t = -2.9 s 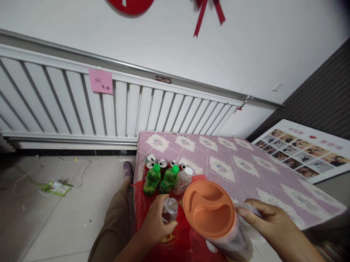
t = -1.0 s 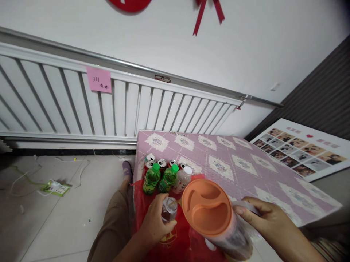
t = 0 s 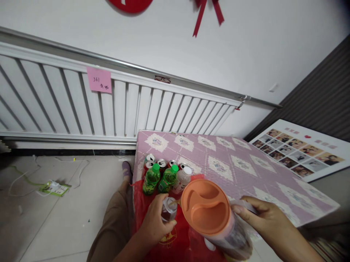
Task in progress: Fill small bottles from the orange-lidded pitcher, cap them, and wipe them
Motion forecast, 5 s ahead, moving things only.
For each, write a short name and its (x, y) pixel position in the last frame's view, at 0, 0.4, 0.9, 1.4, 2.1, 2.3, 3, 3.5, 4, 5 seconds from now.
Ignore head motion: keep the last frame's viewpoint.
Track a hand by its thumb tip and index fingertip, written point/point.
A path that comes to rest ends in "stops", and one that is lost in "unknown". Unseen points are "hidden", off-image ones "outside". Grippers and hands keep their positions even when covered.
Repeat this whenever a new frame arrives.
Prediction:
orange-lidded pitcher: (214, 218) (214, 218) (214, 218) (214, 218) (215, 218) (215, 218) (216, 218) (216, 218) (216, 218) (225, 204)

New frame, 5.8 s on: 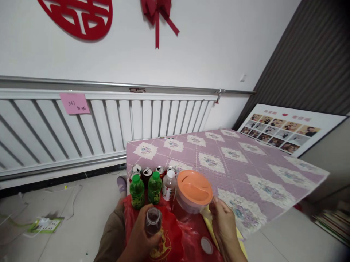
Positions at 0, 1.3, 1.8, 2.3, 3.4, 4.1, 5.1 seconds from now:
white bottle cap: (207, 245) hidden (181, 230) (159, 205) (153, 212) stops

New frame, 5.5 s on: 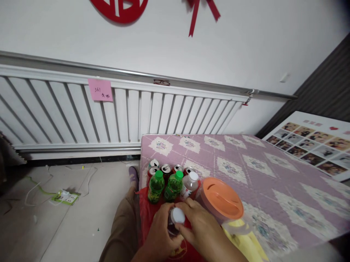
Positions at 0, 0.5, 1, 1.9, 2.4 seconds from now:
white bottle cap: (178, 215) (177, 216) (176, 216) (173, 216) (170, 216)
right hand: (180, 226)/(175, 211) (177, 224)/(177, 216) (172, 221)/(178, 212) (180, 232)/(179, 210) (227, 252)/(224, 260)

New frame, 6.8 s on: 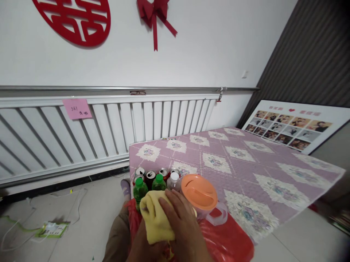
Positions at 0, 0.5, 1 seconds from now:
yellow cloth: (157, 216) (161, 233) (180, 227)
right hand: (166, 218)/(156, 199) (158, 248)/(157, 240) (183, 229)/(180, 203)

